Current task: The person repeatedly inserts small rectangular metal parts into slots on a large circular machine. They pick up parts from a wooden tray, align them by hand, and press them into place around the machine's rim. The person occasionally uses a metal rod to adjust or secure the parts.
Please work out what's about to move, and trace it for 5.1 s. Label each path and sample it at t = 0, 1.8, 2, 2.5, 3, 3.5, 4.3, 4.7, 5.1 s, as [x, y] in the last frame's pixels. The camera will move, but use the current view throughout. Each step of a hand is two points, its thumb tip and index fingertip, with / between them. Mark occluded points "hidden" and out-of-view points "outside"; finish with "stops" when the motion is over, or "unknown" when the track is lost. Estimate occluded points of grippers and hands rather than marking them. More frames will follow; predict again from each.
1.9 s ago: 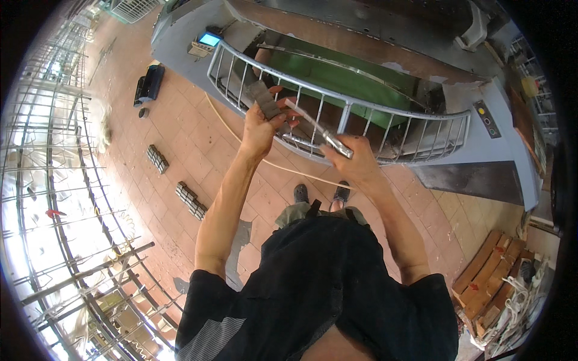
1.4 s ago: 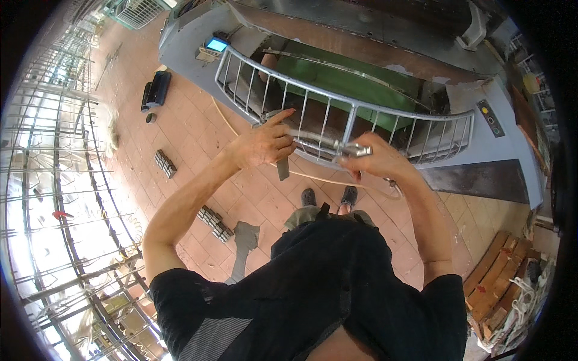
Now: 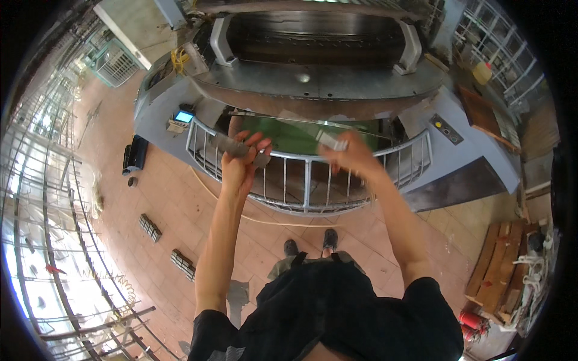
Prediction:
long stack of flat metal needles: [238, 149] [274, 141] [275, 141] [273, 140] [272, 140] [270, 141] [268, 147] [269, 153] [270, 155]
metal air gun with long rod nozzle: [325, 139] [359, 180] stops
left hand: [253, 147]/[248, 132] [266, 157]/[277, 151] [266, 156]/[277, 152] [269, 156]/[279, 148] [268, 159]/[278, 150] [266, 146]/[277, 143] [268, 160]/[275, 154] [267, 165]/[276, 158] [265, 168]/[277, 160]
right hand: [322, 149]/[332, 159] [274, 124]/[273, 128] [274, 123]/[274, 126] [273, 122]/[272, 125] [272, 123]/[271, 126] [270, 125]/[270, 126] [273, 121]/[273, 126] [272, 129]/[272, 132] [273, 127]/[271, 135]

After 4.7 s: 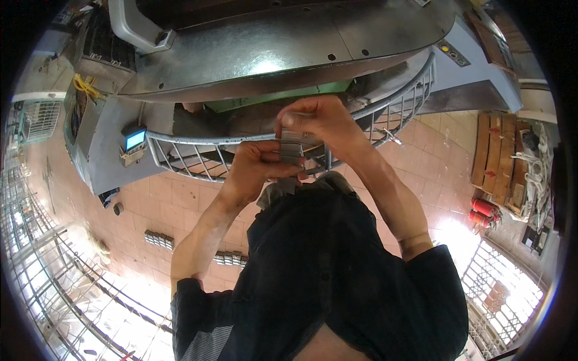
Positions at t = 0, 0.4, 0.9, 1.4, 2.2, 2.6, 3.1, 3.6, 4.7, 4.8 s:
long stack of flat metal needles: [291, 153] [295, 157] [295, 158] [288, 150] [277, 130] [277, 130] [279, 125] [397, 186] [443, 218] [438, 216]
left hand: [295, 171]/[300, 153] [297, 177]/[303, 156] [295, 178]/[303, 156] [292, 171]/[297, 146] [282, 151]/[286, 136] [287, 157]/[288, 138] [290, 158]/[293, 137] [374, 203]/[380, 185] [417, 228]/[424, 218] [408, 222]/[415, 215]
right hand: [282, 119]/[280, 120] [285, 118]/[283, 126] [289, 125]/[285, 126] [295, 118]/[290, 117] [269, 104]/[267, 102] [268, 104]/[265, 103] [269, 102]/[268, 100] [412, 174]/[397, 166] [444, 215]/[445, 203] [441, 218]/[443, 206]

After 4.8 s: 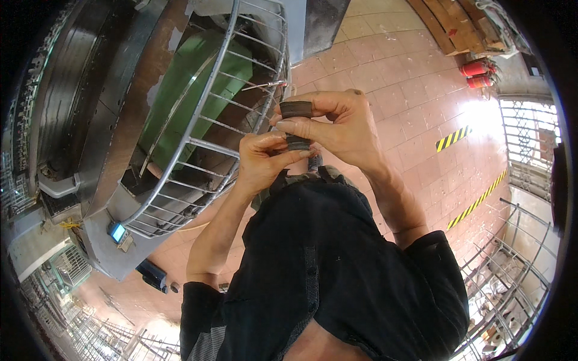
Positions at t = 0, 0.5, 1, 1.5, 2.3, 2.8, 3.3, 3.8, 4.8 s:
long stack of flat metal needles: [297, 125] [302, 122] [299, 121] [295, 121] [173, 139] [76, 184] [72, 176] stops
small bunch of metal needles: hidden hidden hidden hidden hidden hidden [103, 157] [111, 151] [62, 114]
left hand: [299, 155]/[301, 141] [311, 159]/[313, 139] [309, 163]/[310, 141] [310, 164]/[310, 142] [231, 152]/[227, 133] [117, 163]/[114, 153] [104, 169]/[100, 160] [104, 156]/[95, 146] [67, 117]/[64, 112]
right hand: [288, 126]/[282, 112] [291, 107]/[286, 94] [291, 103]/[285, 93] [289, 100]/[282, 92] [230, 114]/[221, 95] [129, 179]/[125, 174] [110, 154]/[111, 150] [113, 130]/[113, 117] [90, 93]/[97, 90]

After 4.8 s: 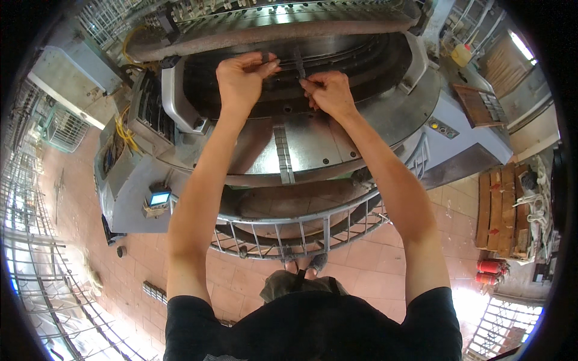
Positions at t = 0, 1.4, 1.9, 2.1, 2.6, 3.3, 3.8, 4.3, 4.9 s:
small bunch of metal needles: [300, 67] [298, 65] [299, 65] [298, 65] [299, 65] [300, 66] [298, 68] [293, 69] [294, 77]
left hand: [268, 67]/[271, 59] [269, 84]/[282, 74] [270, 85]/[283, 75] [270, 85]/[283, 75] [270, 86]/[284, 76] [271, 85]/[283, 78] [274, 80]/[279, 79] [270, 79]/[275, 79] [267, 76]/[287, 61]
right hand: [302, 82]/[304, 86] [302, 81]/[304, 84] [302, 82]/[304, 84] [302, 83]/[305, 84] [302, 83]/[305, 82] [303, 82]/[306, 82] [302, 79]/[304, 81] [295, 87]/[304, 90] [299, 94]/[305, 96]

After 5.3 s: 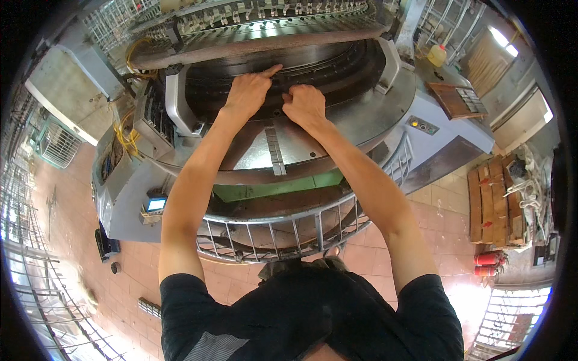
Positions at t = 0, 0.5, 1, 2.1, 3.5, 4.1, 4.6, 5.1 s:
small bunch of metal needles: hidden hidden hidden [266, 103] [291, 71] stops
left hand: [255, 88]/[266, 81] [257, 86]/[283, 66] [253, 78]/[255, 75] [255, 78]/[260, 72] [275, 82]/[281, 75] [277, 86]/[284, 78] [277, 90]/[285, 81] [278, 91]/[285, 85]
right hand: [286, 97]/[293, 99] [287, 99]/[293, 100] [275, 70]/[282, 71] [278, 69]/[273, 64] [295, 88]/[300, 93] stops

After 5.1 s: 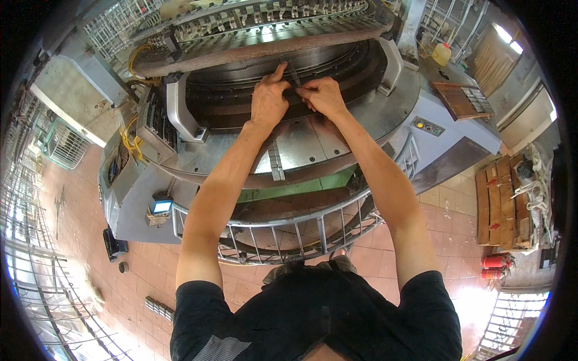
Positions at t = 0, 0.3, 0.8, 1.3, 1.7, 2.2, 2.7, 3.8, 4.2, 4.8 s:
left hand: [279, 95]/[286, 88] [280, 96]/[286, 91] [280, 96]/[286, 91] [271, 94]/[273, 88] [269, 92]/[275, 86] [265, 91]/[288, 69] [268, 92]/[287, 75] [261, 84]/[272, 65] [262, 86]/[274, 69] [247, 132]/[255, 125]
right hand: [298, 90]/[302, 96] [298, 90]/[302, 96] [299, 90]/[303, 96] [292, 92]/[296, 91] [291, 98]/[303, 100] [295, 98]/[301, 100] [294, 91]/[300, 92] [278, 74]/[295, 75] [277, 74]/[297, 75] [282, 72]/[300, 73]

